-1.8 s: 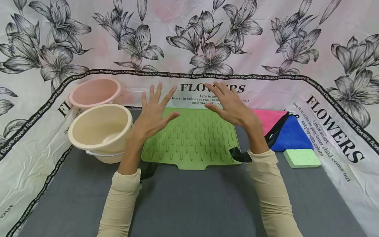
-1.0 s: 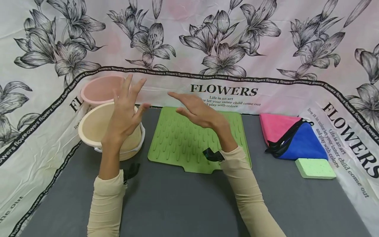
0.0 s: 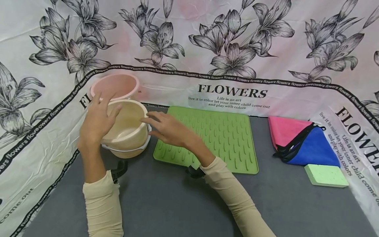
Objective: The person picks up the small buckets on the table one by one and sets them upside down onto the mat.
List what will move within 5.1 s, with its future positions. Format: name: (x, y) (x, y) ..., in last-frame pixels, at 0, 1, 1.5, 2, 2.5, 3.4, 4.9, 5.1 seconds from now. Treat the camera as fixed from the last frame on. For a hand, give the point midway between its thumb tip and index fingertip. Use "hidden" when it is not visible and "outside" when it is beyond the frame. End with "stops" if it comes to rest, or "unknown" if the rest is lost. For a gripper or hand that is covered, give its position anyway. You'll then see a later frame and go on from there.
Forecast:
cream plastic bucket: (124, 128) (123, 130) (125, 131) (137, 125) (153, 110) (186, 89) (178, 80) (179, 78)
left hand: (123, 98) (104, 119) (108, 133) (122, 124) (141, 104) (161, 86) (164, 95) (165, 95)
right hand: (148, 127) (150, 129) (151, 128) (159, 120) (179, 107) (208, 88) (213, 83) (215, 83)

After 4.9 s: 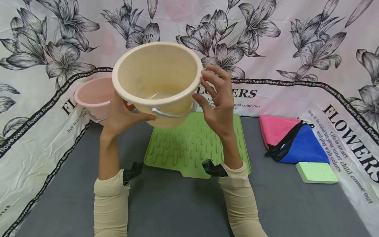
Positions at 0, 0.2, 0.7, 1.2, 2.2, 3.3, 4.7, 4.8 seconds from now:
cream plastic bucket: (159, 84) (158, 82) (165, 84) (172, 79) (173, 67) (177, 58) (174, 101) (174, 103)
left hand: (151, 98) (151, 98) (152, 96) (150, 99) (155, 99) (155, 88) (157, 94) (159, 95)
right hand: (200, 85) (202, 85) (206, 111) (204, 111) (213, 98) (206, 96) (200, 96) (200, 96)

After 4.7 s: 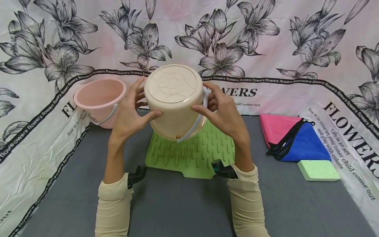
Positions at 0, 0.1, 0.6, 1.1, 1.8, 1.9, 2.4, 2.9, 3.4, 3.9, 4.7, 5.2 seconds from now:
cream plastic bucket: (175, 102) (175, 104) (171, 109) (173, 114) (173, 120) (172, 121) (171, 124) (171, 124) (174, 124) (178, 126) stops
left hand: (157, 95) (159, 96) (161, 99) (162, 103) (163, 110) (163, 110) (163, 114) (162, 114) (163, 113) (152, 103) (98, 98) (116, 106)
right hand: (200, 96) (200, 96) (196, 99) (196, 104) (191, 111) (191, 112) (192, 118) (188, 115) stops

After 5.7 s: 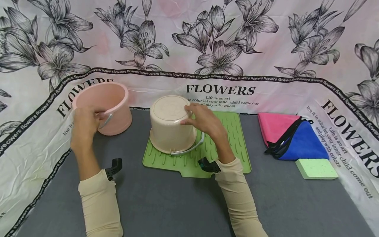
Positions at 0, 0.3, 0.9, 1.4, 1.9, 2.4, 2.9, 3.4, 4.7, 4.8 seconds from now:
pink plastic bucket: (104, 108) (109, 120) (110, 130) (111, 131) (115, 129) (110, 105) (117, 73) (155, 82) (228, 87) (232, 84)
left hand: (110, 113) (113, 131) (116, 149) (122, 151) (114, 134) (106, 119) (106, 106) (127, 116) (181, 92) (189, 93)
right hand: (185, 117) (186, 117) (185, 118) (185, 118) (186, 119) (184, 119) (182, 99) (202, 86) (257, 105) (260, 104)

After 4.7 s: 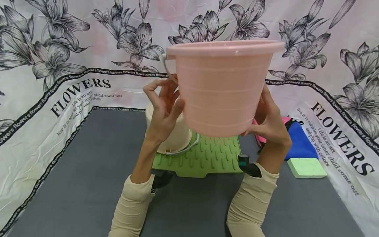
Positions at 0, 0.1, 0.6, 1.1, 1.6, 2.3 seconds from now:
pink plastic bucket: (223, 87) (226, 84) (224, 72) (233, 86) (229, 105) (224, 119)
left hand: (177, 91) (185, 92) (206, 106) (208, 102) (206, 95) (212, 104)
right hand: (250, 105) (253, 103) (265, 88) (259, 97) (255, 90) (243, 102)

